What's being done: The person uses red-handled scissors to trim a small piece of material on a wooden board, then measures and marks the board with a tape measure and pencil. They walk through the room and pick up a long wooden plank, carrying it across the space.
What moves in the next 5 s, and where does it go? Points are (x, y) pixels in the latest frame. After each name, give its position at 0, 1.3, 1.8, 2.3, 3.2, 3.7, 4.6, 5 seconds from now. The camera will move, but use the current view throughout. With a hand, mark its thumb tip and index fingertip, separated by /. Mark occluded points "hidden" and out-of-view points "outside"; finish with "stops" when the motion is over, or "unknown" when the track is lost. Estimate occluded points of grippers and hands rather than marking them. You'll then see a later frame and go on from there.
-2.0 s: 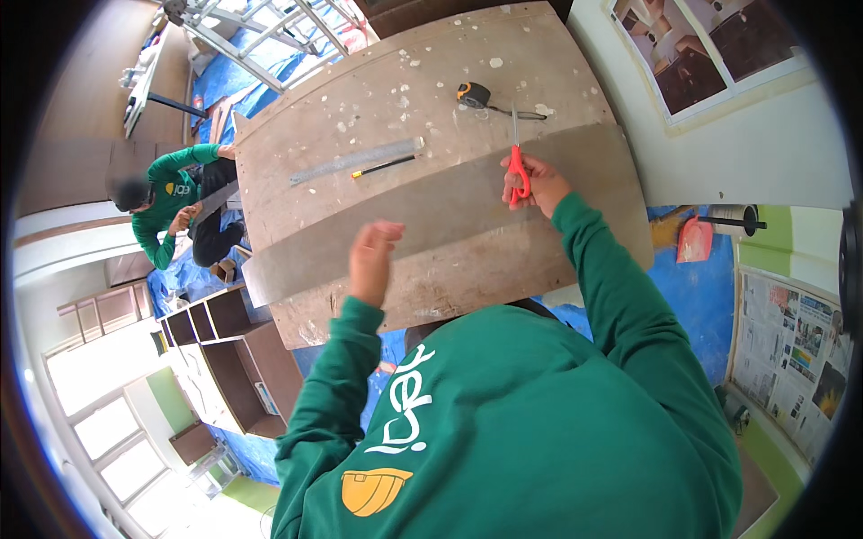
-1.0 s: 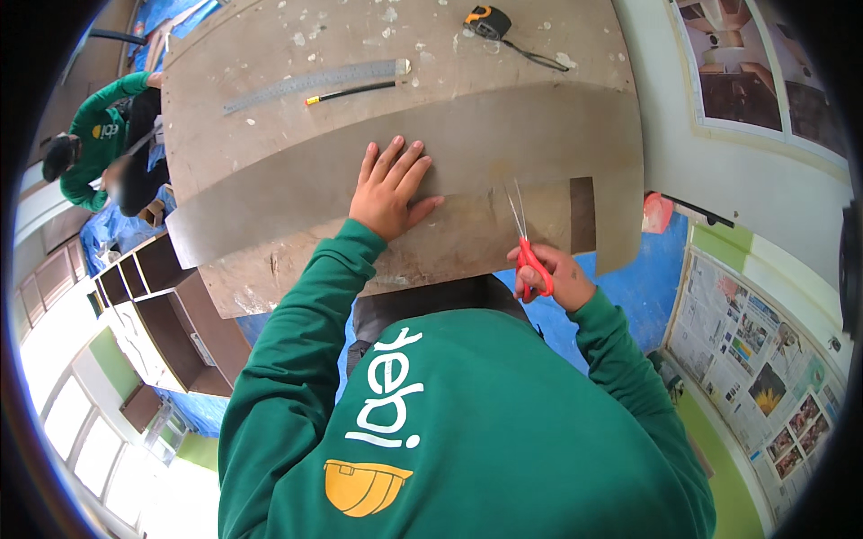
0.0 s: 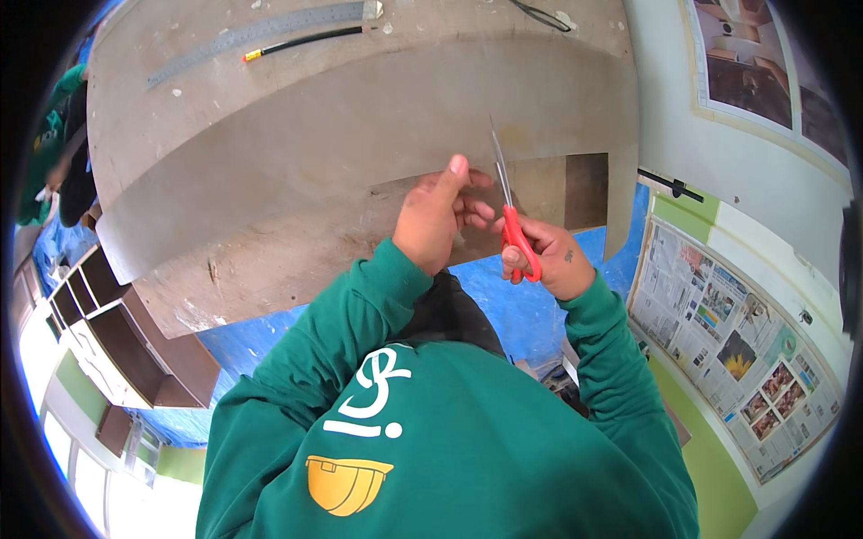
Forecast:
red-handled scissors: (511, 216) (510, 209) (504, 195) stops
right hand: (503, 252)/(495, 231) (495, 244)/(503, 241) (492, 227)/(495, 232) (491, 226)/(494, 230) (491, 222)/(492, 226) (489, 226)/(491, 232) stops

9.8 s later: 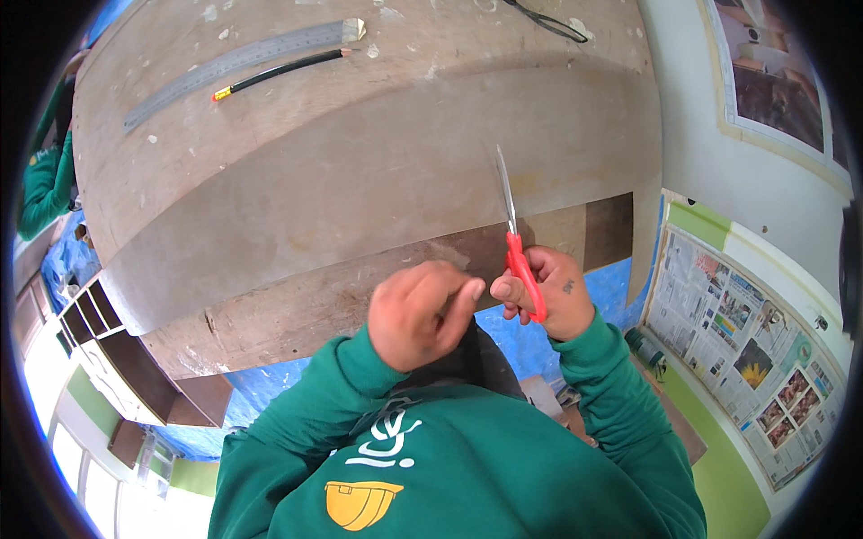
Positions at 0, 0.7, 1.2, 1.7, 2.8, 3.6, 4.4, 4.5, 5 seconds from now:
left hand: (471, 297)/(466, 278) (447, 231)/(471, 208) (447, 235)/(472, 209) (447, 236)/(472, 208) (477, 206)/(493, 239) (473, 216)/(488, 235) (466, 216)/(483, 237) (466, 216)/(486, 238) (475, 213)/(487, 239)

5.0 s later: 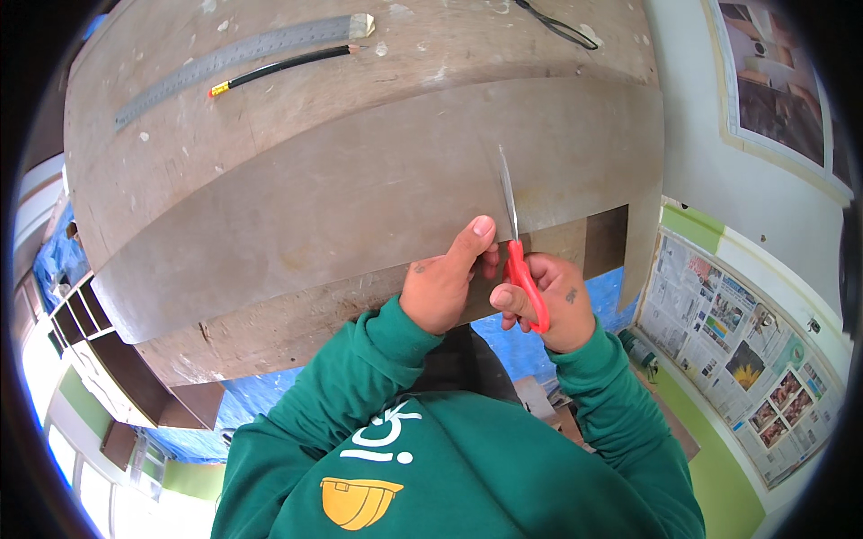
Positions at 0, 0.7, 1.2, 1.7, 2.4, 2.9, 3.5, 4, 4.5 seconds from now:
red-handled scissors: (515, 247) (518, 245) (517, 245) (517, 246) (517, 243) (516, 243) (513, 240) (512, 239) (578, 312)
left hand: (481, 221)/(492, 248) (477, 220)/(492, 259) (481, 231)/(489, 252) (481, 231)/(491, 256) (483, 234)/(488, 258) (481, 228)/(492, 263) (482, 229)/(490, 256) (483, 224)/(492, 256) (472, 202)/(485, 235)
right hand: (491, 292)/(507, 292) (492, 287)/(502, 288) (491, 290)/(505, 290) (490, 290)/(505, 290) (491, 285)/(501, 284) (491, 286)/(498, 282) (489, 282)/(496, 279) (486, 279)/(495, 277) (560, 357)/(563, 326)

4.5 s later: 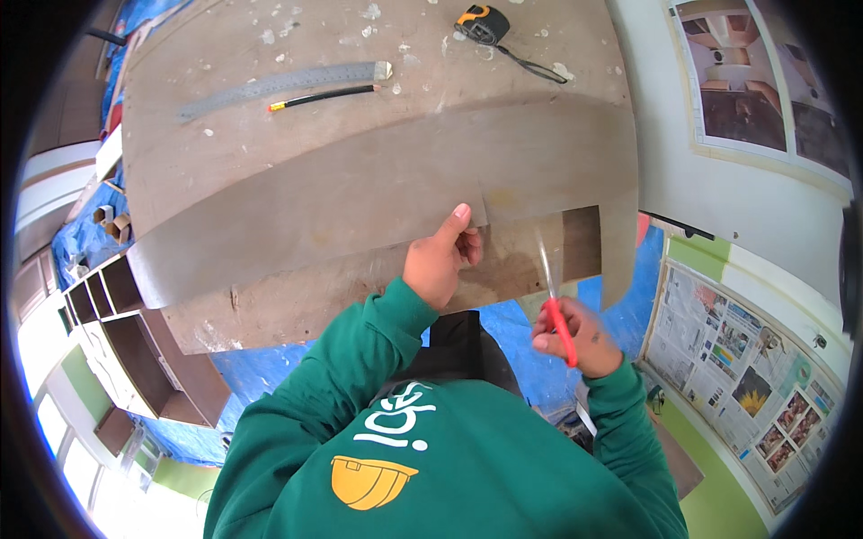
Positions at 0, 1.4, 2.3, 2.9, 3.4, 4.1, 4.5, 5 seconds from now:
red-handled scissors: (554, 305) (594, 23) (786, 104) stops
long gray L-shaped laminate sheet: (402, 182) (323, 275) (353, 257) (349, 293) stops
black and yellow tape measure: (482, 35) (482, 35) (478, 20) (485, 128) (475, 157) (499, 170) (515, 185) (498, 158)
left hand: (461, 206)/(473, 235) (439, 209)/(462, 218) (438, 203)/(454, 211) (440, 201)/(442, 221) (448, 168)/(441, 172) (416, 190)/(402, 211) (209, 284)/(223, 286) (331, 255)/(347, 244)
right hand: (535, 341)/(542, 318) (551, 53)/(569, 30) (465, 40)/(472, 7) (485, 142)/(457, 110) (475, 175)/(453, 149) (475, 165)/(447, 158) (458, 162)/(449, 165) (460, 136)/(453, 146)

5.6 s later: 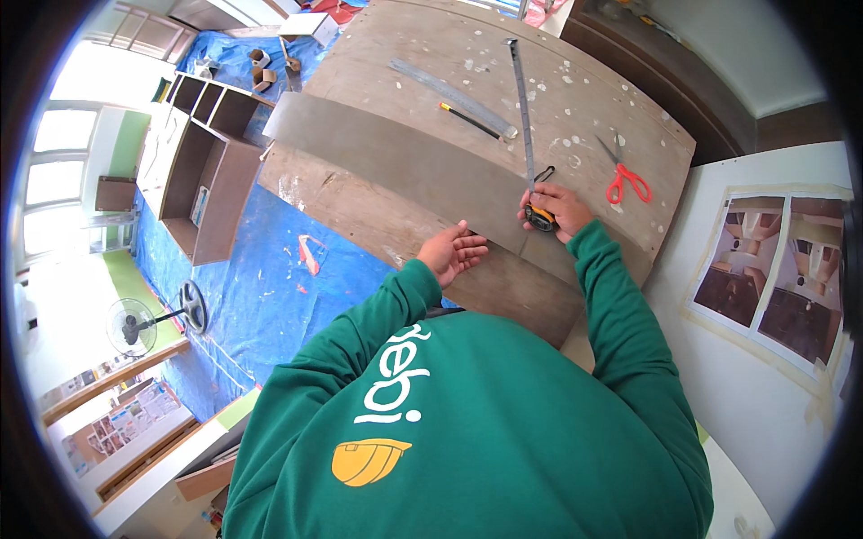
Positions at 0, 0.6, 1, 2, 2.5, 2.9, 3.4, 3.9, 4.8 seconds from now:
long gray L-shaped laminate sheet: (442, 179) (459, 189) (457, 188) (464, 180) (464, 182) (465, 182) (472, 180) (478, 192) (475, 191)
black and yellow tape measure: (541, 217) (606, 193) (597, 146) (577, 138) (579, 138) (585, 148) (605, 207) (596, 212) (596, 210)
left hand: (463, 222)/(473, 233) (474, 227)/(481, 234) (475, 228)/(482, 237) (478, 230)/(482, 239) (495, 241)/(482, 241) (492, 237)/(484, 239) (489, 233)/(482, 238) (500, 229)/(520, 239) (497, 247)/(504, 255)
right hand: (534, 195)/(526, 200) (593, 204)/(598, 202) (600, 159)/(597, 150) (582, 134)/(579, 133) (586, 142)/(581, 140) (595, 157)/(594, 151) (580, 197)/(585, 203) (570, 208)/(576, 211) (572, 207)/(581, 208)

